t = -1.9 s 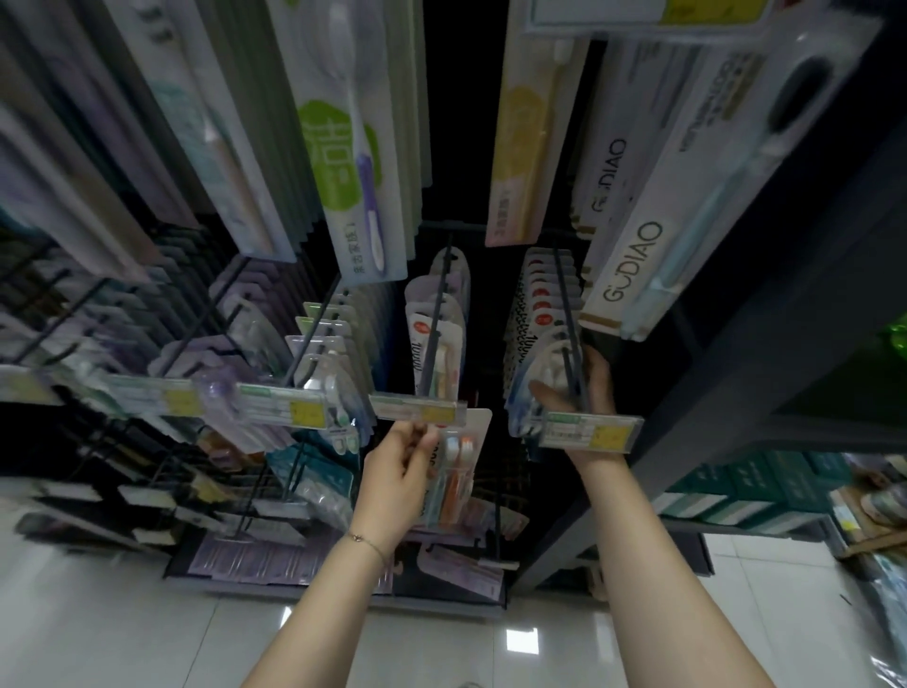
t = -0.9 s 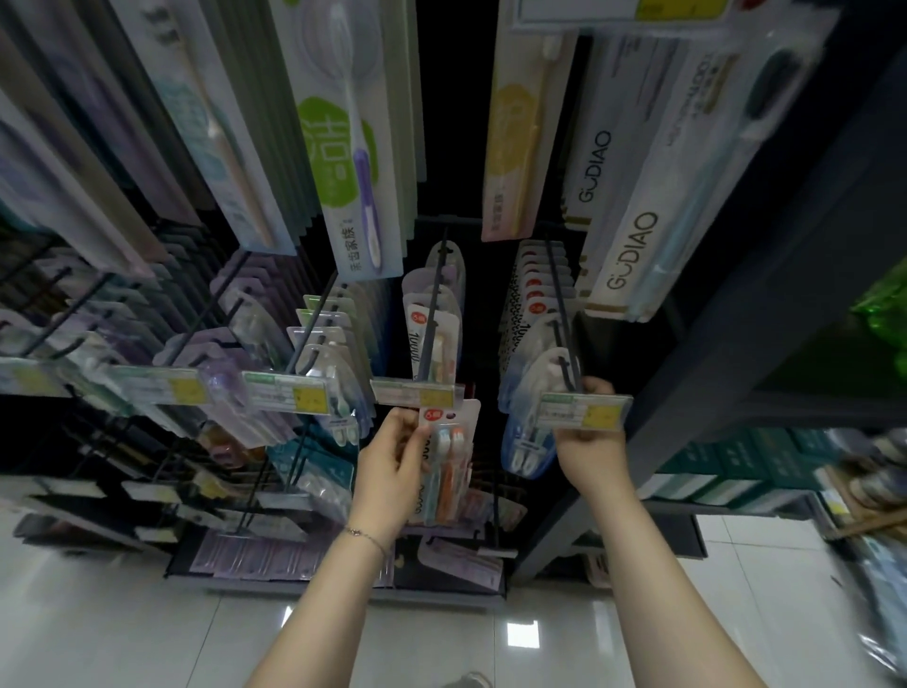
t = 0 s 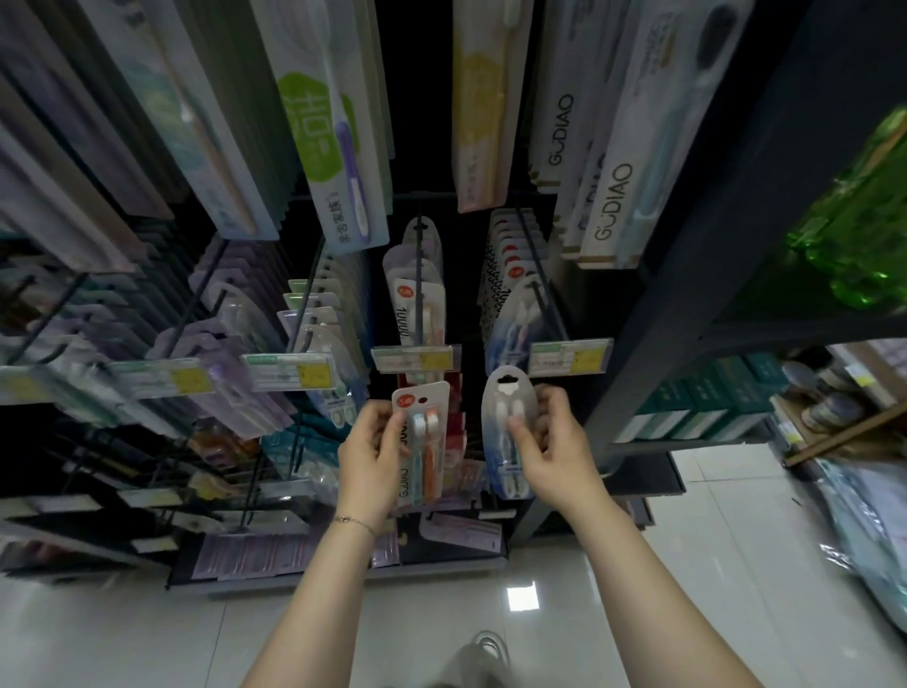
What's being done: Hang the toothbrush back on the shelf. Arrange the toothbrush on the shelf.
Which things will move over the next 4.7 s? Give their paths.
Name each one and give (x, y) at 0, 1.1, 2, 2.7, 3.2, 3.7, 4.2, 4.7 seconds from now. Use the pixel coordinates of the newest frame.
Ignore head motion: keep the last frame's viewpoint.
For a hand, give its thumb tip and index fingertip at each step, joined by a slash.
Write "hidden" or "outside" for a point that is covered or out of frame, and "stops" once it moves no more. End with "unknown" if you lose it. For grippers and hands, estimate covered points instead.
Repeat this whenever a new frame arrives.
blue and orange twin toothbrush pack: (421, 445) (255, 471) (285, 469) (394, 449) (414, 426) (419, 429) (417, 453) (374, 466)
blue oval toothbrush pack: (509, 433) (324, 430) (332, 401) (324, 391) stops
blue oval toothbrush pack: (516, 325) (516, 325) (516, 325) (516, 325) (516, 337) (516, 350) (527, 395) (467, 416)
left hand: (399, 412)/(407, 416) (225, 443)/(231, 446) (258, 437)/(261, 444) (372, 416)/(376, 426) (388, 389)/(392, 399) (391, 392)/(396, 401) (394, 419)/(400, 427) (351, 430)/(357, 440)
right hand: (509, 416)/(522, 395) (320, 395)/(323, 367) (339, 388)/(353, 345) (484, 369)/(490, 357) unknown

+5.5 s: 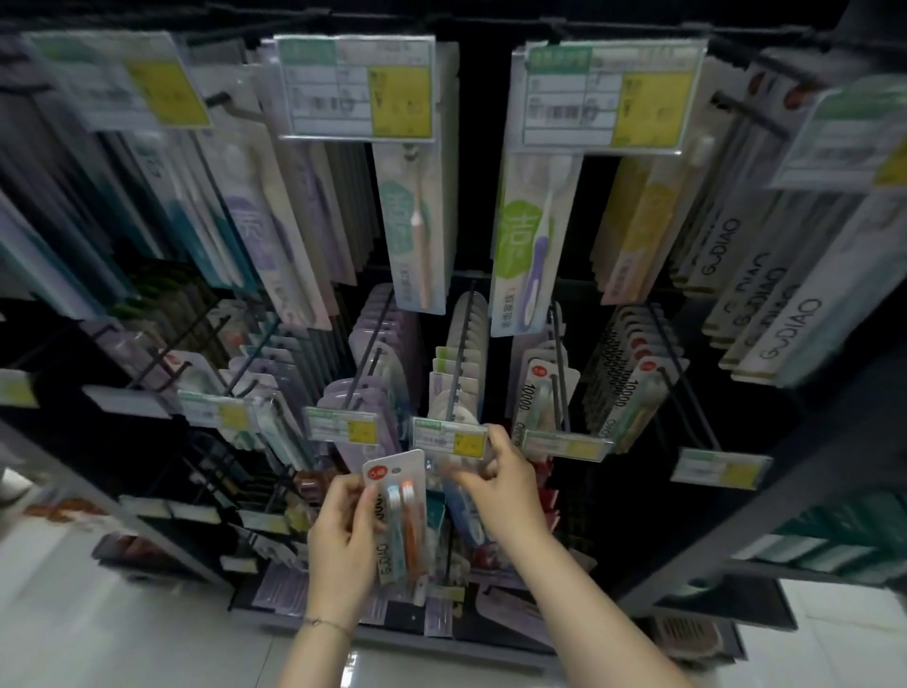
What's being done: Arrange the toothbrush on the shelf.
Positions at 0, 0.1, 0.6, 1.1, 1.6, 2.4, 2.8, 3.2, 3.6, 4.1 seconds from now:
blue and orange twin toothbrush pack: (400, 518) (397, 520) (402, 535) (409, 538) (419, 540) (552, 535) (645, 533) (670, 508) (675, 508) (681, 510)
blue oval toothbrush pack: (465, 485) (462, 487) (451, 479) (456, 468) stops
left hand: (374, 484)/(385, 489) (370, 488)/(381, 495) (378, 503)/(386, 508) (383, 505)/(391, 511) (392, 504)/(402, 510) (540, 488)/(547, 501) (632, 479)/(640, 488) (658, 456)/(664, 463) (661, 459)/(669, 462) (686, 454)/(688, 429)
right hand: (446, 464)/(461, 440) (443, 461)/(459, 439) (429, 456)/(459, 436) (434, 466)/(457, 448) (445, 476)/(477, 448) (591, 510)/(573, 496) (678, 488)/(662, 498) (713, 473)/(695, 468) stops

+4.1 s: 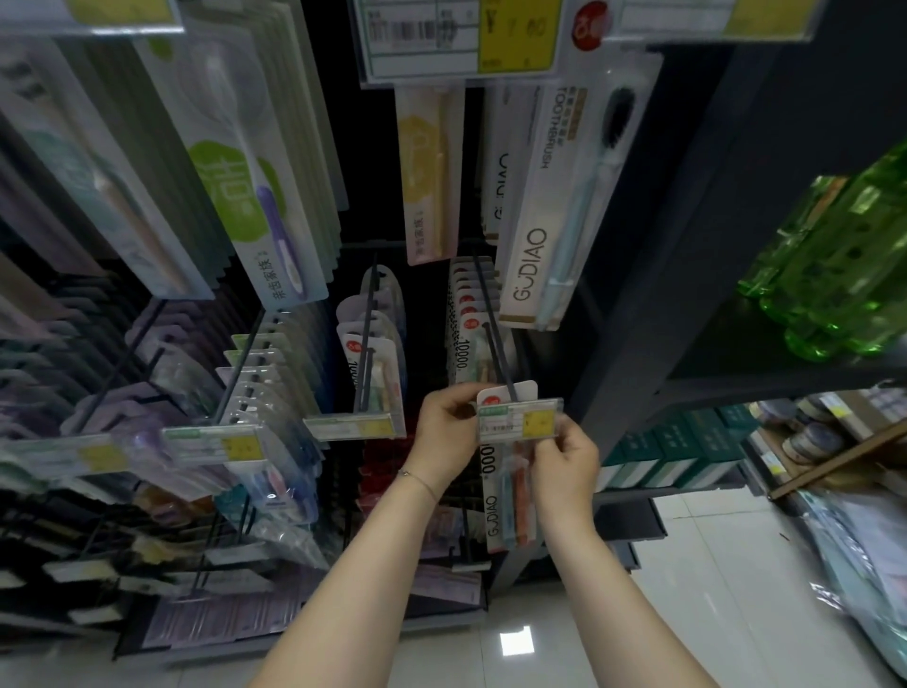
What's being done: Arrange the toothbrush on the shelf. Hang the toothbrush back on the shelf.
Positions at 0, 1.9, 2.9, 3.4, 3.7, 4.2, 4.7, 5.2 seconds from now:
blue and orange twin toothbrush pack: (507, 468) (483, 374) stops
green twin toothbrush pack: (373, 376) (373, 382) (369, 466) (371, 499) (413, 503) (492, 487) (509, 479) (516, 472)
left hand: (507, 411)/(506, 385) (400, 399)/(380, 393) (351, 437)/(351, 431) (341, 467)/(347, 464) (387, 468)/(394, 471) (467, 441)/(473, 448) (485, 428)/(491, 427) (508, 409)/(510, 386)
right hand: (537, 430)/(520, 422) (406, 380)/(406, 365) (395, 431)/(367, 419) (392, 450)/(370, 454) (436, 460)/(423, 474) (520, 447)/(503, 436) (540, 434)/(520, 431) (543, 433)/(525, 424)

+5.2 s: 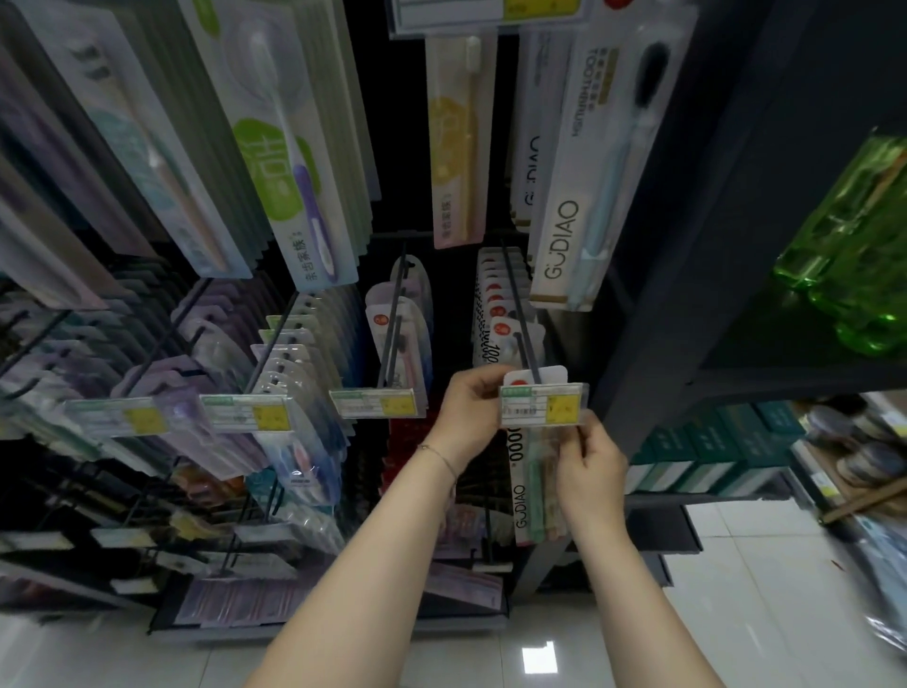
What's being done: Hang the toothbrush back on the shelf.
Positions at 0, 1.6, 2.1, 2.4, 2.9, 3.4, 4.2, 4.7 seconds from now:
green twin toothbrush pack: (537, 457) (517, 382) stops
pink GuDiao toothbrush pack: (401, 350) (401, 350) (401, 350) (401, 350) (394, 363) (398, 391) (401, 410) (415, 477)
left hand: (531, 397)/(534, 373) (434, 385)/(444, 386) (395, 408)/(397, 402) (404, 394)/(365, 350) (407, 379)/(403, 371) (396, 395)/(389, 393) (393, 412)/(395, 406) (406, 460)/(401, 461)
right hand: (567, 423)/(548, 412) (530, 430)/(524, 421) (450, 412)/(454, 419) (413, 381)/(421, 370) (400, 370)/(414, 368) (403, 382)/(413, 376) (406, 401)/(409, 388) (423, 456)/(419, 454)

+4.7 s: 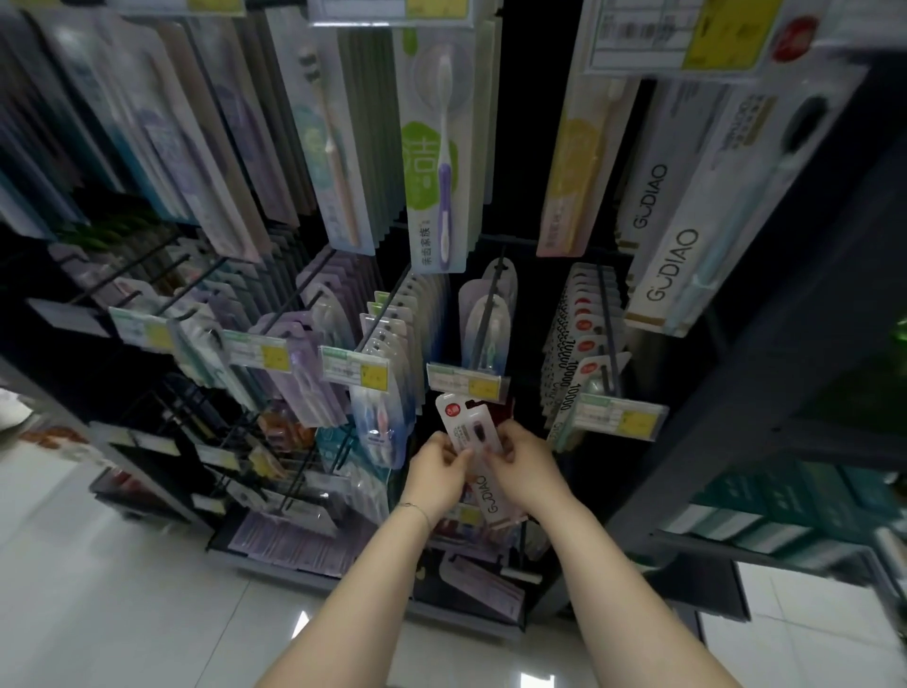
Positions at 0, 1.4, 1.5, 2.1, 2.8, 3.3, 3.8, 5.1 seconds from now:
pink GuDiao toothbrush pack: (479, 460) (321, 449) (322, 441) (313, 425) (326, 433) (343, 456) (347, 449) (358, 446)
purple-label white toothbrush pack: hidden hidden hidden (402, 346) (411, 364) (414, 368) (414, 368) (420, 378)
left hand: (469, 444)/(465, 444) (320, 448)/(329, 433) (320, 439)/(329, 428) (311, 425)/(319, 408) (323, 431)/(333, 417) (342, 447)/(346, 448) (346, 438)/(353, 440) (358, 427)/(368, 417)
right hand: (487, 444)/(483, 441) (432, 388)/(428, 379) (431, 375)/(430, 366) (415, 369)/(408, 364) (424, 354)/(419, 359) stops

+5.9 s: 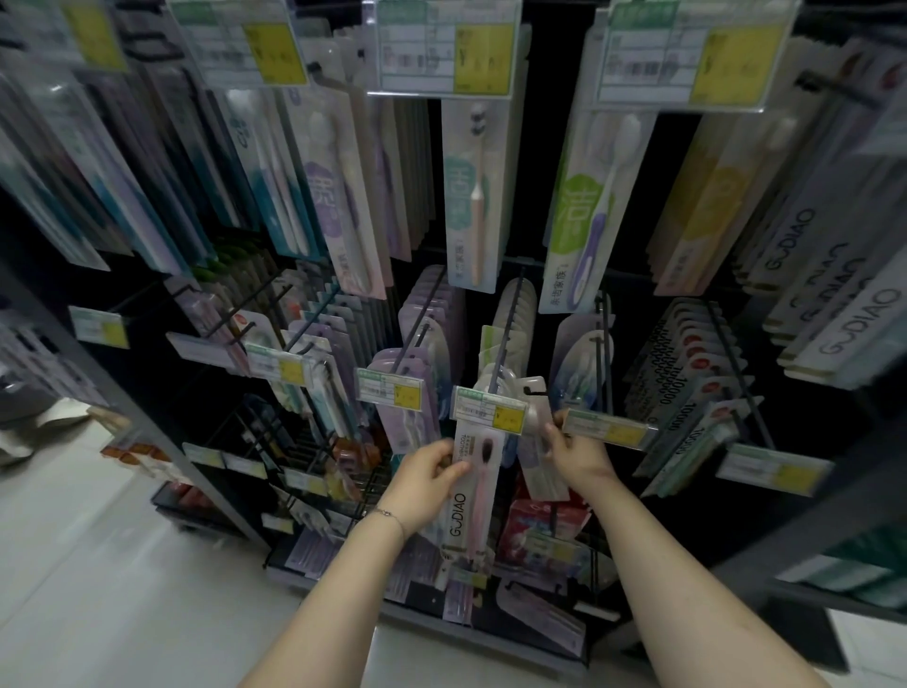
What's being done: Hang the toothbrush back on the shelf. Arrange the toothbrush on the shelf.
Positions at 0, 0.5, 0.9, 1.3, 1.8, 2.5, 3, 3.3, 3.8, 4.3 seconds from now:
pink GuDiao toothbrush pack: (472, 479) (468, 484) (448, 492) (429, 506) (397, 504) (409, 459) (502, 401) (614, 397) (854, 318) outside
purple-label white toothbrush pack: (537, 438) (554, 456) (548, 479) (519, 498) (479, 525) (494, 474) (600, 436) (703, 448) (871, 473) outside
left hand: (465, 458)/(471, 454) (461, 456)/(465, 453) (439, 473)/(445, 475) (420, 494)/(427, 498) (381, 493)/(394, 485) (391, 457)/(397, 448) (485, 383)/(487, 384) (599, 374)/(602, 373) (826, 290)/(861, 286) outside
right hand: (544, 424)/(542, 427) (567, 439)/(562, 438) (563, 466)/(561, 473) (533, 487)/(531, 490) (492, 509)/(492, 514) (512, 458)/(505, 456) (628, 417)/(619, 416) (732, 426)/(725, 424) outside/(899, 449) outside

